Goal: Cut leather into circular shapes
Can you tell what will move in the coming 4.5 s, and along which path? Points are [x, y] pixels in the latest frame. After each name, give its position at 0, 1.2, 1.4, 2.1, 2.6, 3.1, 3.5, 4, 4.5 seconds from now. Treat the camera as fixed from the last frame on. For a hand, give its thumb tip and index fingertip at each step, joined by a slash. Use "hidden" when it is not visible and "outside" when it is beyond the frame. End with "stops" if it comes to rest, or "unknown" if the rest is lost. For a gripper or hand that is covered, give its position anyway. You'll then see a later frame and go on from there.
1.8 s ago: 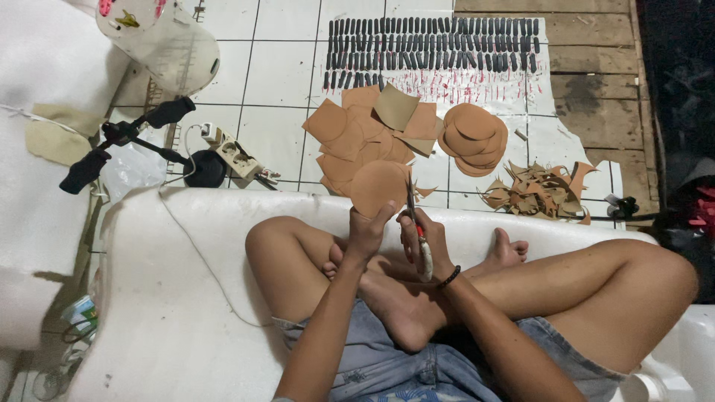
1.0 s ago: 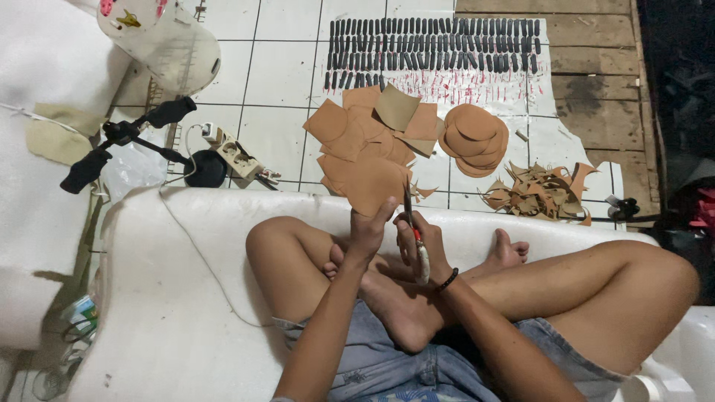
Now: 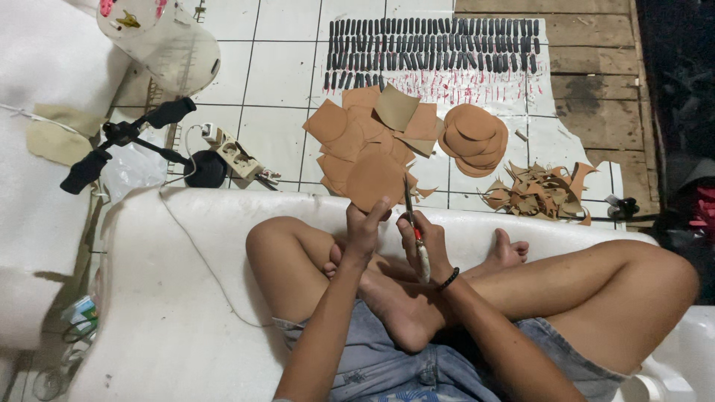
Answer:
red and white handled scissors: [414, 228] [416, 228] [414, 229] [417, 226] [416, 227] [415, 228] [417, 228] [460, 212] [560, 215]
round tan leather piece: [375, 184] [377, 188] [376, 186] [379, 191] [376, 188] [374, 187] [372, 188] [421, 199] [524, 171]
left hand: [391, 197]/[384, 197] [394, 198]/[392, 188] [395, 198]/[392, 188] [396, 199]/[395, 190] [394, 191]/[390, 206] [390, 197]/[385, 208] [387, 197]/[382, 204] [415, 216]/[415, 204] [382, 208]/[386, 191]
right hand: [404, 220]/[400, 227] [404, 220]/[398, 227] [403, 221]/[398, 228] [404, 218]/[402, 230] [403, 218]/[401, 227] [402, 219]/[402, 228] [405, 218]/[404, 226] [443, 204]/[447, 214] [569, 197]/[554, 207]

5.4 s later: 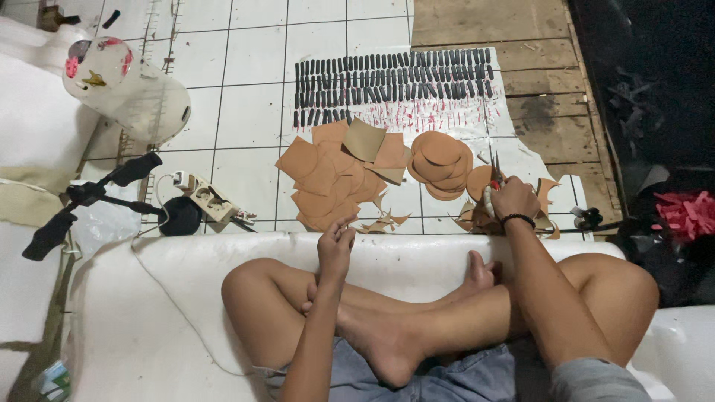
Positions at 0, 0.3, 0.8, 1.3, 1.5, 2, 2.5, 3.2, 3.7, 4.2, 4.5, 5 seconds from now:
red and white handled scissors: [494, 185] [495, 182] [497, 163] [465, 175] [458, 201] [439, 216] [420, 212] [426, 222] [431, 221] [433, 238] [424, 254] [424, 258]
round tan leather piece: [484, 183] [485, 179] [482, 157] [434, 154] stops
tan leather square with traced circle: hidden hidden hidden hidden hidden [330, 179] [355, 192] [392, 229] [379, 220] [372, 221] stops
left hand: [354, 231]/[355, 217] [354, 227]/[356, 213] [353, 222]/[356, 210] [349, 221]/[350, 209] [335, 201]/[334, 193] [322, 181]/[317, 179] [362, 199]/[361, 194] [386, 222]/[389, 218] [383, 219]/[373, 214] [369, 214]/[369, 221] [373, 215]/[370, 226] [372, 218]/[370, 231]
right hand: [493, 187]/[505, 187] [493, 184]/[508, 183] [494, 164]/[501, 161] [454, 172]/[465, 165] [438, 200]/[448, 194] [424, 211]/[431, 206] [407, 209]/[403, 212] [407, 234]/[405, 231] [406, 228]/[409, 233] [409, 239]/[408, 241] [403, 252]/[410, 257] [405, 253]/[413, 258]

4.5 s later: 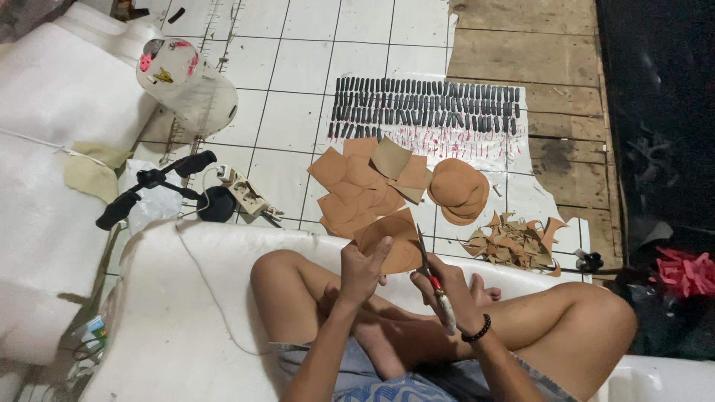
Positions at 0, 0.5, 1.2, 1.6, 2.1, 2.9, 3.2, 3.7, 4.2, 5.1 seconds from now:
red and white handled scissors: [432, 279] [432, 281] [431, 287] [433, 291] [424, 288] [424, 290] [424, 291] [424, 289] [424, 293] [420, 295]
tan leather square with traced circle: [390, 242] [388, 245] [382, 249] [384, 243] [383, 248] [378, 250] [376, 249] [382, 253] [378, 253] [374, 261]
left hand: [391, 238]/[387, 247] [389, 241]/[386, 252] [383, 244]/[380, 246] [373, 247]/[375, 237] [390, 258]/[379, 239] [384, 258]/[378, 241] [380, 257]/[378, 249] [387, 263]/[389, 247] [382, 263]/[384, 250] [378, 269]/[381, 255]
right hand: [413, 274]/[420, 280] [416, 275]/[422, 280] [417, 283]/[424, 288] [419, 284]/[421, 289] [407, 278]/[410, 283] [407, 280]/[410, 286] [406, 284]/[410, 287] [405, 281]/[410, 287] [408, 285]/[409, 291] [404, 289]/[406, 291]

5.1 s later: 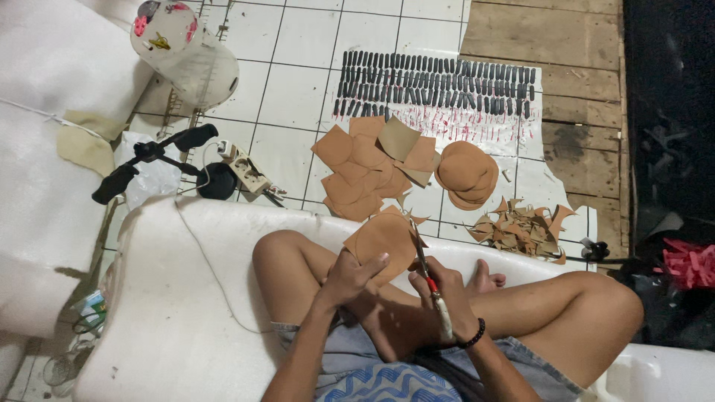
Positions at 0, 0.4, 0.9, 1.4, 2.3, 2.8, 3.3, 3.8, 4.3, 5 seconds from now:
red and white handled scissors: [429, 280] [429, 281] [429, 283] [424, 282] [423, 281] [424, 277] [424, 280] [423, 284] [417, 291] [422, 283]
tan leather square with traced circle: [383, 245] [383, 247] [379, 246] [390, 241] [385, 230] [386, 238] [386, 239] [380, 238] [374, 239] [376, 243]
left hand: [387, 254]/[391, 238] [387, 256]/[392, 249] [382, 256]/[387, 242] [392, 260]/[383, 241] [393, 239]/[382, 222] [399, 249]/[398, 246] [395, 248]/[394, 240] [389, 248]/[385, 237] [383, 242]/[379, 245] [387, 249]/[382, 239]
right hand: [412, 274]/[414, 276] [413, 274]/[414, 276] [413, 278]/[416, 281] [412, 273]/[416, 280] [404, 270]/[402, 274] [405, 265]/[410, 279] [408, 269]/[407, 275] [408, 272]/[408, 280] [402, 279]/[403, 287] [404, 271]/[403, 274]

